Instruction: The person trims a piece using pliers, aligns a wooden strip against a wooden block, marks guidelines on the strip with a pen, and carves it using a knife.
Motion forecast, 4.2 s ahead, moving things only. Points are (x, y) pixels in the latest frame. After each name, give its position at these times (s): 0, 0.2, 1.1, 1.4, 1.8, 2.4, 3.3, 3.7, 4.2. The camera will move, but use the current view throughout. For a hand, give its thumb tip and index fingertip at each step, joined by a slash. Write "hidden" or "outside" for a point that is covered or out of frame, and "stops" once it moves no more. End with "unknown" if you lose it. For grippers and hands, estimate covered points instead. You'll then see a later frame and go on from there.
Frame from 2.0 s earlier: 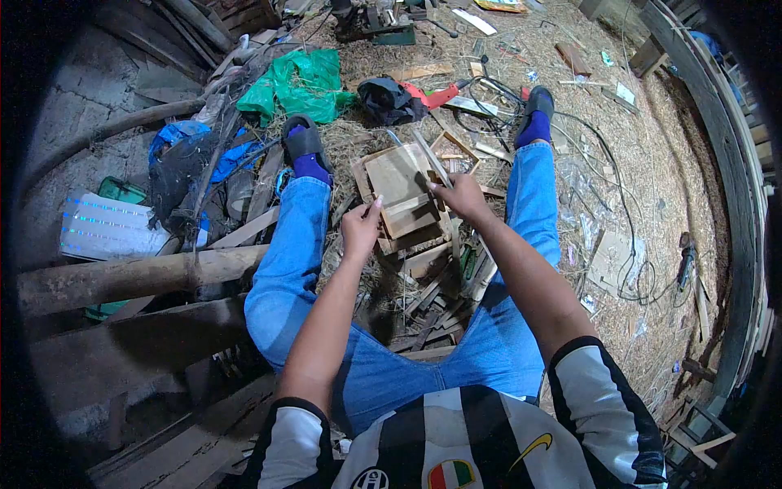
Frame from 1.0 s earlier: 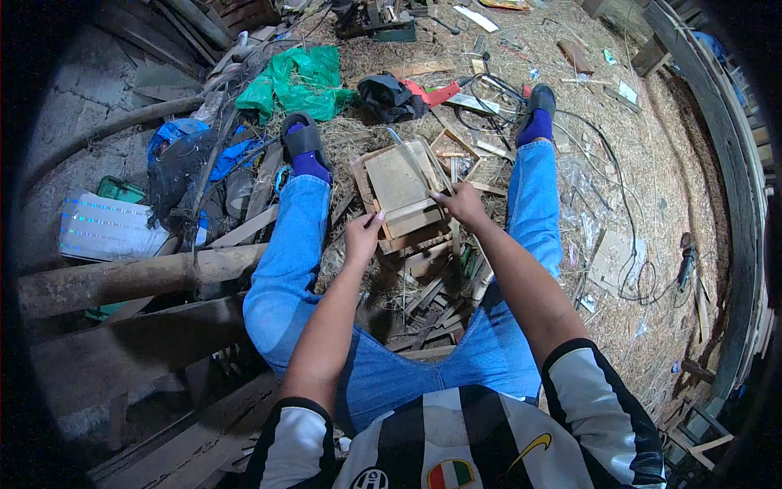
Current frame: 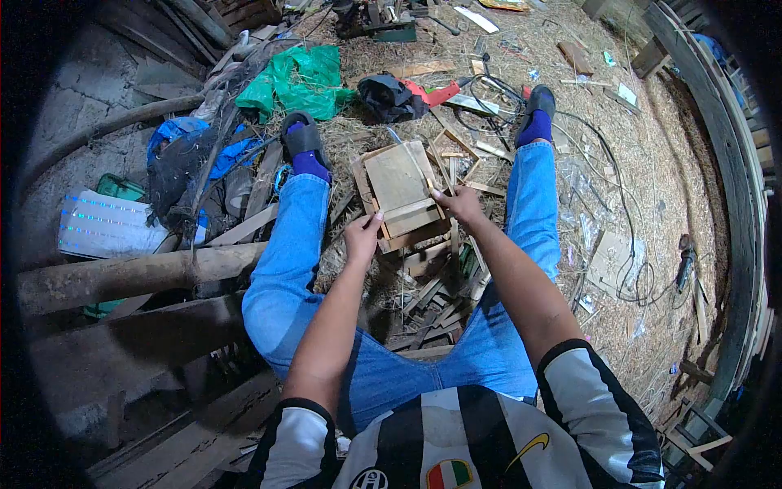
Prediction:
long pale wooden strip: (441, 170) (441, 170) (438, 173) (431, 171) (448, 200) (444, 197) stops
left hand: (380, 214)/(379, 216) (381, 214)/(378, 215) (388, 215)/(380, 215) (364, 208)/(368, 215) (371, 219)/(372, 220) (378, 221)/(376, 217) (383, 214)/(376, 218) stops
right hand: (431, 193)/(440, 198) (431, 194)/(442, 199) (426, 200)/(442, 198) (438, 189)/(454, 178) (435, 210)/(430, 198) (433, 207)/(426, 196) (439, 200)/(432, 183) (439, 190)/(442, 187) (441, 195)/(441, 190)

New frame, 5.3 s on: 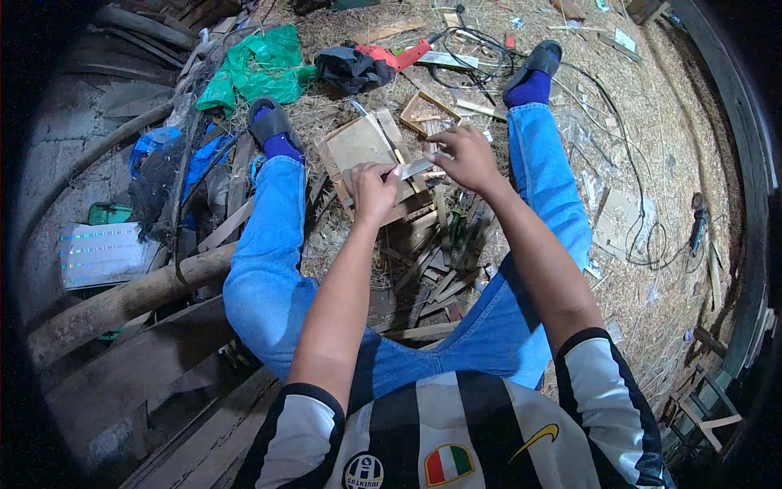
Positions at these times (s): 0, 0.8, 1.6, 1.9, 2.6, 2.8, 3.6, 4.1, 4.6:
long pale wooden strip: (426, 160) (444, 155) (443, 160) (445, 159) (445, 157) (441, 157) (434, 157) stops
black pen: hidden hidden (478, 79) (484, 82) (474, 65) (469, 65) (416, 130) (411, 133) (404, 133)
right hand: (431, 162)/(432, 144) (492, 183)/(497, 178) (482, 98)/(480, 95) (486, 98)/(484, 95) (483, 83)/(471, 65) (470, 80)/(463, 59) (399, 133)/(408, 139) (396, 141)/(413, 150) (391, 144)/(408, 149)

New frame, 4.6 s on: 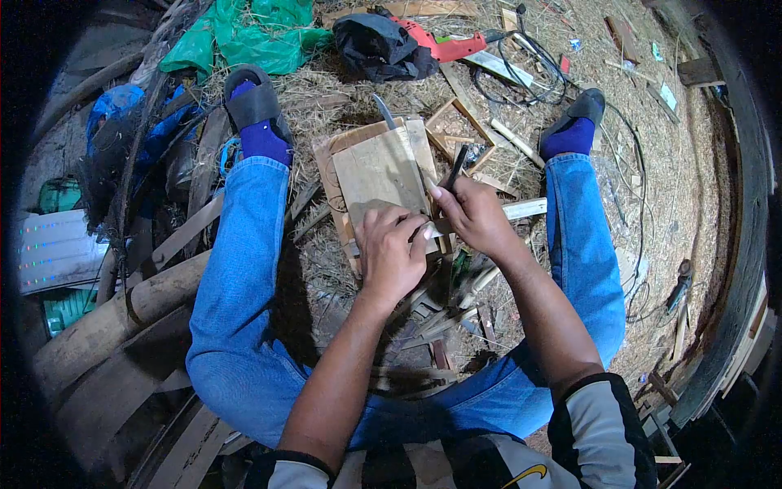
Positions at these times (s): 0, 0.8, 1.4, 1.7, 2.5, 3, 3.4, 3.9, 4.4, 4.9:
black pen: (452, 178) (454, 179) (456, 181) (457, 180) (457, 181) (457, 183) (459, 180) (497, 182) (492, 292) (476, 286)
right hand: (434, 192)/(451, 200) (437, 193)/(451, 203) (436, 194)/(455, 205) (437, 196)/(454, 206) (437, 197)/(454, 208) (437, 196)/(451, 206) (438, 197)/(449, 205) (467, 187)/(468, 188) (475, 277)/(474, 271) (466, 291)/(469, 274)

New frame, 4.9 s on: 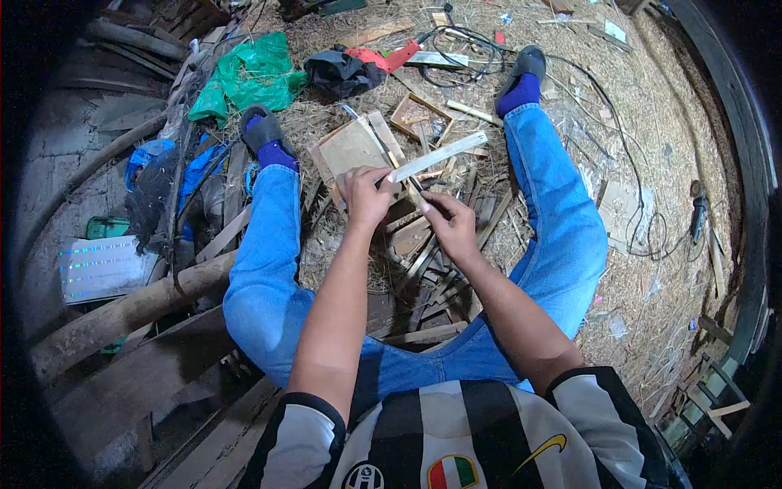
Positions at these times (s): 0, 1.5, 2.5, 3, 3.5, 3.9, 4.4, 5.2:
black pen: (433, 203) (415, 198) stops
right hand: (423, 207)/(425, 196) (417, 205)/(416, 202) (419, 207)/(417, 205) (418, 205)/(417, 202) (418, 204)/(416, 202) (419, 205)/(417, 203) (415, 207)/(412, 212) (414, 204)/(409, 210)

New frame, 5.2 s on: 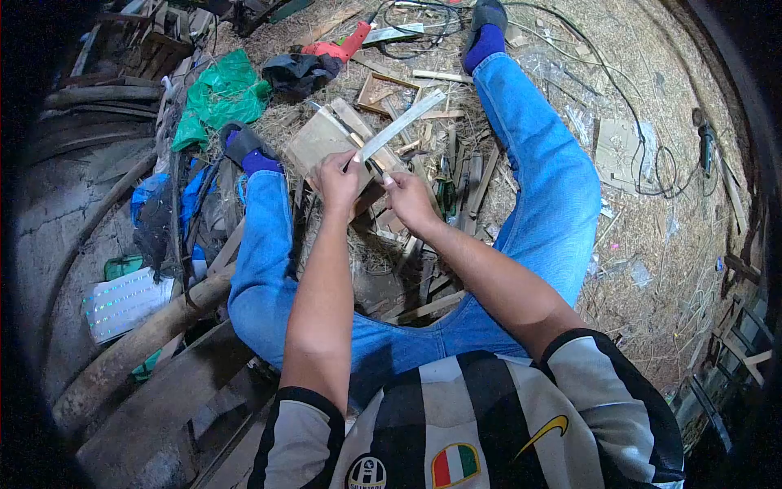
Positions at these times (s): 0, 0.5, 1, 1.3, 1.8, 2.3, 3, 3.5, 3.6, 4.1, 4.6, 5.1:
long pale wooden strip: (398, 125) (399, 124) (398, 124) (399, 124) (398, 124) (398, 125) (398, 124) (393, 133) (392, 132) (369, 119) (298, 76) (323, 102)
black pen: (382, 174) (382, 172) (378, 172) (383, 171) (382, 171) (380, 171) (382, 171) (418, 147) (406, 152) (382, 154) (394, 124) (424, 111)
small open wooden frame: hidden hidden hidden hidden hidden hidden hidden (374, 159) (374, 159) (351, 157) (353, 128) (386, 93)
left hand: (356, 157)/(350, 151) (358, 158)/(354, 152) (356, 160)/(353, 153) (356, 159)/(350, 152) (358, 158)/(354, 152) (357, 157)/(355, 153) (356, 157)/(350, 151) (364, 167)/(356, 153) (364, 170)/(355, 153) (347, 162)/(339, 152) (293, 142)/(297, 132) (320, 152)/(328, 152)
right hand: (385, 179)/(384, 185) (385, 177)/(381, 180) (381, 175)/(377, 181) (386, 178)/(384, 184) (384, 178)/(382, 183) (382, 177)/(381, 183) (383, 178)/(382, 181) (403, 160)/(415, 163) (389, 169)/(403, 166) (367, 164)/(379, 164) (380, 135)/(391, 147) (408, 119)/(418, 129)

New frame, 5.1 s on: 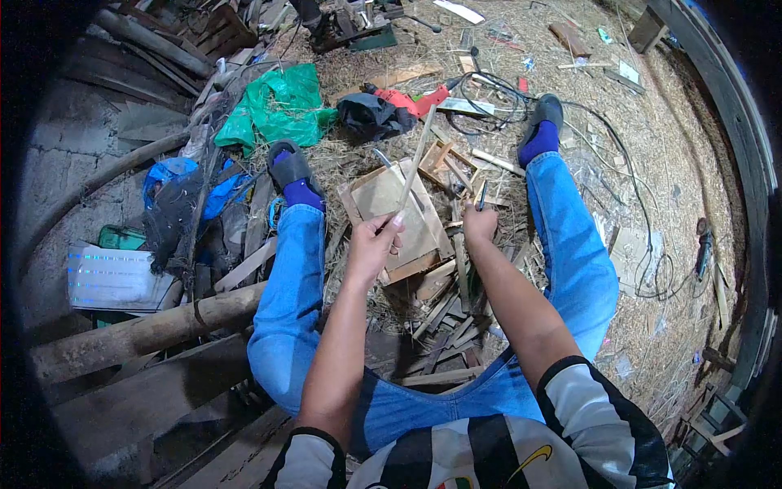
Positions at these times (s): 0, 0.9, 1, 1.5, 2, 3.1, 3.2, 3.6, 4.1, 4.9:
long pale wooden strip: (414, 169) (399, 207) (398, 209) (397, 214) (404, 206) stops
black pen: (481, 196) (503, 214) (501, 214) (495, 222) (486, 221) hidden hidden hidden hidden hidden
small open wooden frame: (451, 167) (448, 185) stops
left hand: (400, 218)/(403, 218) (389, 226)/(404, 228) (386, 228)/(402, 230) (392, 238)/(401, 237) (400, 251)/(389, 237) (388, 253)/(379, 255) stops
right hand: (466, 200)/(471, 211) (499, 221)/(503, 217) (498, 220)/(502, 216) (497, 225)/(505, 219) (483, 238)/(493, 229) (489, 271)/(492, 268) (489, 272)/(493, 270) (487, 269)/(487, 265) (479, 268)/(480, 265) (461, 279)/(467, 275)

